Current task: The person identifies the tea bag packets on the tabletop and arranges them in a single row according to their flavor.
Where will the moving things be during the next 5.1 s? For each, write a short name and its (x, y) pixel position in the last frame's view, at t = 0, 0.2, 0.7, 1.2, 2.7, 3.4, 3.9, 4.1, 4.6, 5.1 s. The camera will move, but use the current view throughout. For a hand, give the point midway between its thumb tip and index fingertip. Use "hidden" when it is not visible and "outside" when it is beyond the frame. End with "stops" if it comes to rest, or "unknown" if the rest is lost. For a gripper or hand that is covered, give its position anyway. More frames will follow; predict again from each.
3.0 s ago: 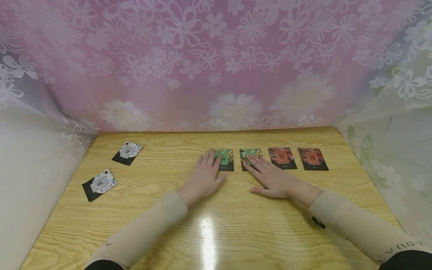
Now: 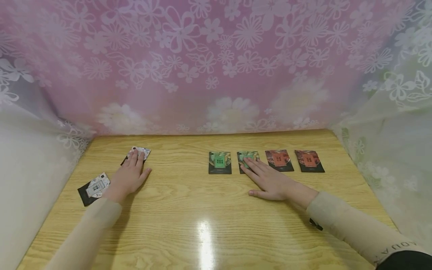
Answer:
white and black tea bag packet: hidden (144, 157) (166, 160) (175, 163) (184, 163) (189, 162) stops

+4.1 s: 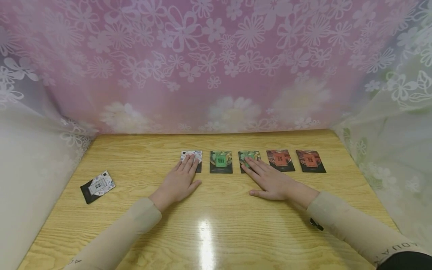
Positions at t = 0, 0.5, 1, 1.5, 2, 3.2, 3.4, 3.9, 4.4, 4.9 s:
white and black tea bag packet: (98, 187) (98, 187) (98, 187) (98, 187) (98, 187) (98, 187) (99, 187) (102, 185) (115, 175) (134, 166)

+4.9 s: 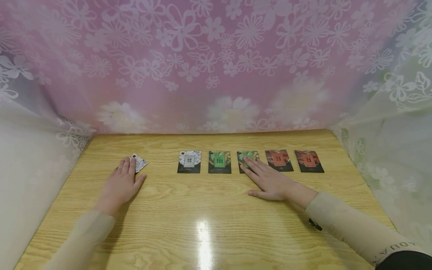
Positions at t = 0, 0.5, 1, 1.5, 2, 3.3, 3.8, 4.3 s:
white and black tea bag packet: (132, 167) (148, 164) (151, 165) (151, 165) (154, 164) (156, 163) stops
left hand: (146, 166) (162, 164) (161, 164) (158, 175) (165, 176) (170, 173) unknown

